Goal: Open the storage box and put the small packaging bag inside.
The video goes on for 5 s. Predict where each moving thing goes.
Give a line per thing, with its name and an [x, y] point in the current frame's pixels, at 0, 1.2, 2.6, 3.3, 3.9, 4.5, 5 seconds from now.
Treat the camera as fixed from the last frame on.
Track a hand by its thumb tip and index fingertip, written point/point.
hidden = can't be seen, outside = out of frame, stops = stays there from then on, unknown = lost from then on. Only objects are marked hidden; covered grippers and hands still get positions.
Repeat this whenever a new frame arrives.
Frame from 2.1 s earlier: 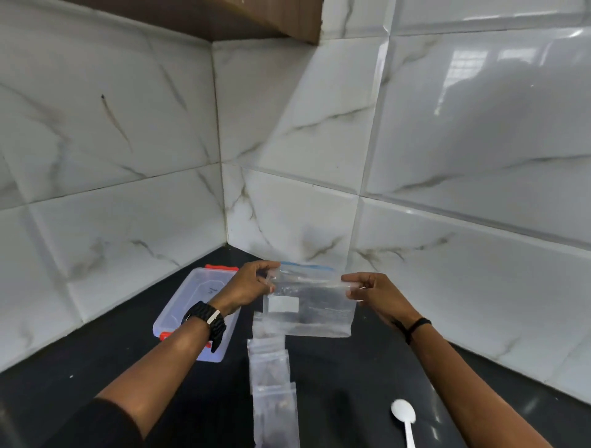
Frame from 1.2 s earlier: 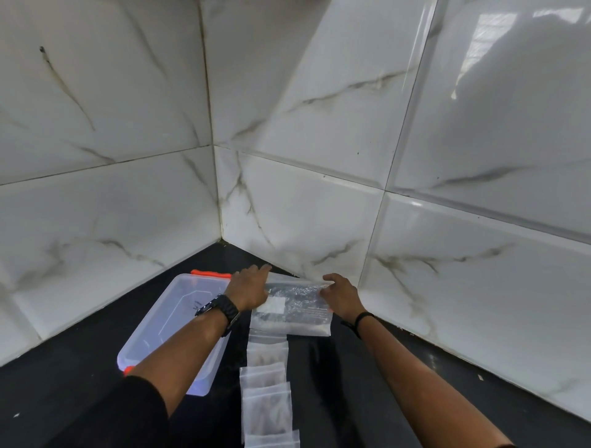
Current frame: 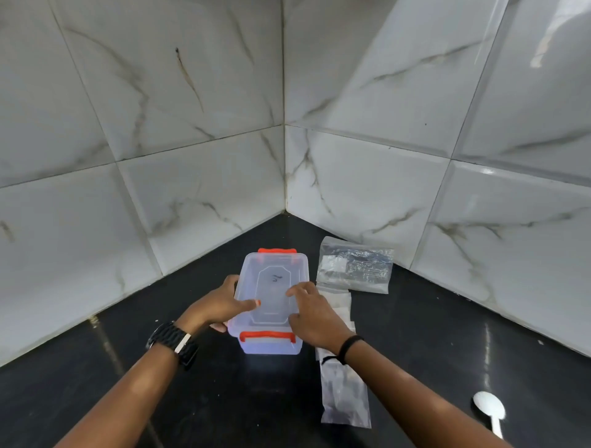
clear storage box with red latches: [271, 309] [287, 308] [280, 305] [280, 304] [279, 299] [277, 300] [282, 304]
clear plastic box lid: [272, 291] [286, 293] [280, 288] [279, 287] [279, 286] [291, 262] [371, 269]
left hand: [264, 302]/[261, 288] [267, 276]/[255, 267] [263, 317]/[259, 318] [258, 329]/[249, 308] [255, 330]/[253, 312] [259, 325]/[247, 308] [313, 313]/[315, 303]
right hand: [290, 312]/[287, 291] [300, 258]/[299, 261] [292, 280]/[300, 263] [267, 303]/[272, 299] [258, 327]/[267, 299] [287, 278]/[292, 268] [395, 296]/[397, 282]

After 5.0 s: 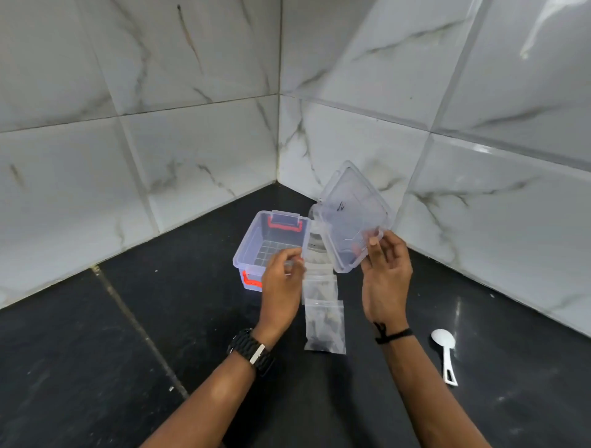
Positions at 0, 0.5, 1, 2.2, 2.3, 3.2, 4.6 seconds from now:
clear plastic box lid: [352, 216] [388, 263] [385, 294] stops
small zip bag of spices: [325, 327] [325, 327] [325, 327] [316, 312] [312, 306] [273, 221] [279, 228]
small zip bag of spices: [320, 289] [320, 289] [320, 289] [320, 289] [320, 289] [334, 266] [285, 228]
left hand: [302, 256]/[303, 249] [353, 289]/[351, 268] [358, 311]/[358, 301] [317, 312]/[311, 298] [311, 306]/[310, 303] [269, 224]/[271, 218] [271, 232]/[281, 228]
right hand: [371, 238]/[373, 230] [423, 298]/[423, 287] [422, 330]/[420, 331] [333, 311]/[330, 309] [334, 304]/[328, 304] [338, 283]/[337, 278] [292, 225]/[290, 225]

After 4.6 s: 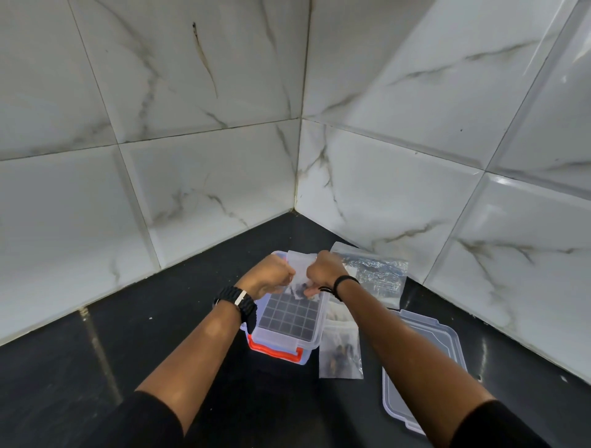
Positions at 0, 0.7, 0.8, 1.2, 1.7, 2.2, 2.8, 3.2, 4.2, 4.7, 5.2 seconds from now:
small zip bag of spices: [295, 277] [308, 287] [308, 287] [308, 287] [308, 287] [308, 287] [308, 287] hidden hidden hidden hidden
small zip bag of spices: [303, 275] [310, 287] [310, 287] [310, 287] [310, 287] [310, 287] [310, 287] hidden hidden hidden hidden
small zip bag of spices: [340, 353] [340, 353] [340, 353] [342, 355] [352, 361] [395, 340] [422, 338] [419, 310] [368, 302] [362, 293] [298, 277]
small zip bag of spices: [339, 320] [339, 320] [339, 320] [339, 320] [339, 320] [343, 320] [363, 336] [345, 270] [304, 288] [302, 289] hidden
left hand: [286, 280]/[299, 277] [295, 273]/[305, 263] [303, 288]/[315, 279] [330, 379]/[331, 357] [329, 374]/[325, 353] [350, 336]/[333, 318] [368, 352]/[361, 338] [345, 285]/[356, 289] [299, 295]/[289, 276] [299, 278]/[287, 268] [276, 282]/[287, 283]
right hand: [312, 273]/[309, 272] [328, 271]/[337, 272] [340, 290]/[349, 295] [353, 354]/[364, 353] [358, 357]/[370, 369] [399, 345]/[402, 344] [420, 334]/[420, 337] [421, 306]/[421, 307] [371, 301]/[375, 309] [372, 290]/[371, 296] [305, 272]/[304, 277]

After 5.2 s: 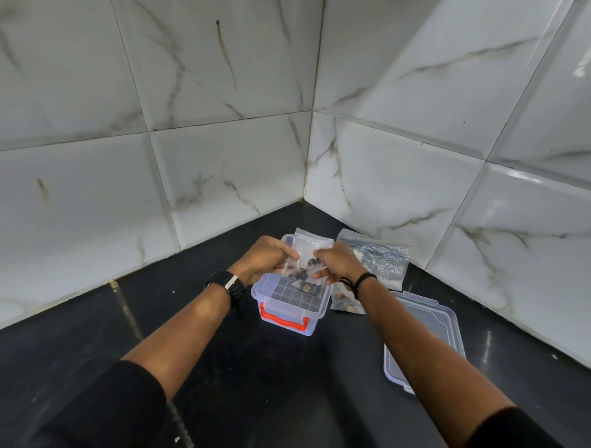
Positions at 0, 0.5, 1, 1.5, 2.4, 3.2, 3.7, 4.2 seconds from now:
small zip bag of spices: [309, 256] [313, 270] [314, 277] [314, 277] [314, 277] hidden hidden hidden
small zip bag of spices: [346, 299] [346, 299] [346, 299] [350, 296] [361, 271] [315, 273] [312, 280] [312, 279]
left hand: [289, 261]/[299, 261] [297, 282]/[304, 281] [300, 271]/[309, 265] [361, 345]/[358, 321] [320, 342]/[295, 305] [312, 322]/[281, 289] [309, 320]/[278, 287] [312, 319]/[274, 286]
right hand: [316, 252]/[315, 257] [327, 265]/[333, 256] [341, 264]/[353, 263] [366, 293]/[371, 298] [363, 281]/[364, 276] [326, 264]/[325, 258] [323, 266]/[318, 261] [334, 259]/[331, 248]

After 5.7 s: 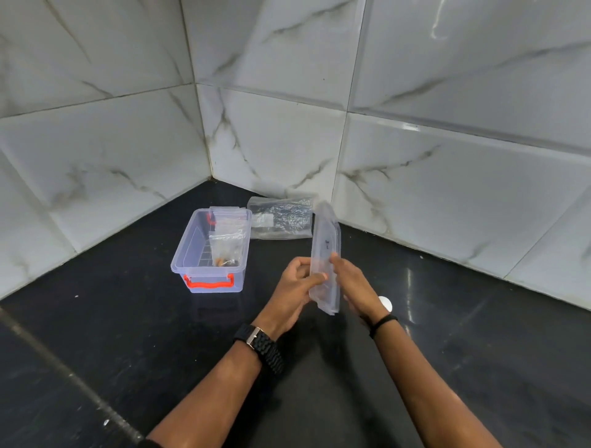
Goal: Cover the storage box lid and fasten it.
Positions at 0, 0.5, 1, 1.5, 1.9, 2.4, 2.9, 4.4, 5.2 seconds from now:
clear plastic box lid: [325, 259] [296, 215] [224, 223] [216, 239] [213, 242] [213, 245] [216, 246] [218, 250] [212, 245]
left hand: [327, 276]/[322, 264] [268, 229]/[250, 200] [184, 226]/[187, 224] [176, 241]/[183, 238] [187, 245]/[181, 244] [190, 235]/[190, 245] [195, 236]/[193, 241] [211, 223]/[213, 209] [199, 234]/[199, 225]
right hand: [331, 252]/[321, 260] [304, 222]/[303, 211] [242, 222]/[250, 220] [236, 233]/[247, 230] [237, 237]/[248, 235] [233, 246]/[236, 245] [238, 221]/[240, 222] [235, 218]/[239, 206] [232, 225]/[234, 217]

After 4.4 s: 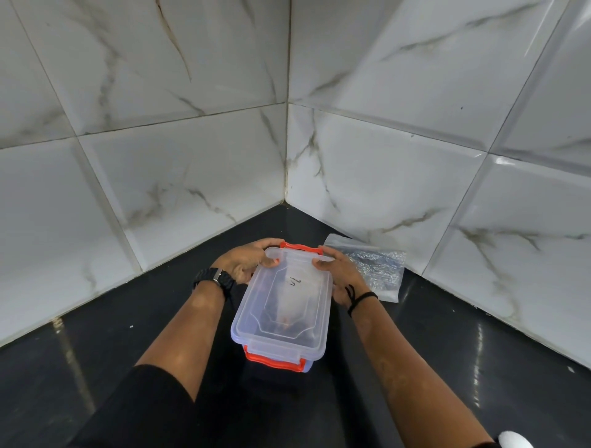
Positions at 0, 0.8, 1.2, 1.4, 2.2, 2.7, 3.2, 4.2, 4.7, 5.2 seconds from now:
clear storage box with red latches: [284, 314] [282, 321] [283, 320] [282, 323] [283, 324] [276, 312] [266, 285] stops
clear plastic box lid: [286, 300] [284, 300] [286, 298] [285, 300] [285, 299] [279, 289] [267, 266] stops
white plastic spoon: [514, 441] [514, 441] [514, 441] [514, 441] [514, 441] [514, 441] [514, 441] outside [427, 402] [325, 308]
left hand: [283, 267]/[287, 247] [270, 284]/[271, 271] [238, 374]/[260, 328] [249, 383]/[258, 323] [247, 347]/[255, 332] [242, 330]/[248, 324] [234, 308]/[234, 290] outside/[471, 410] [374, 399]/[376, 360] [294, 363]/[289, 326]
right hand: [311, 263]/[317, 249] [312, 282]/[314, 269] [295, 380]/[291, 331] [290, 375]/[292, 330] [294, 355]/[297, 344] [282, 343]/[287, 332] [272, 312]/[274, 299] outside [443, 443]/[450, 432] [327, 331]/[329, 324]

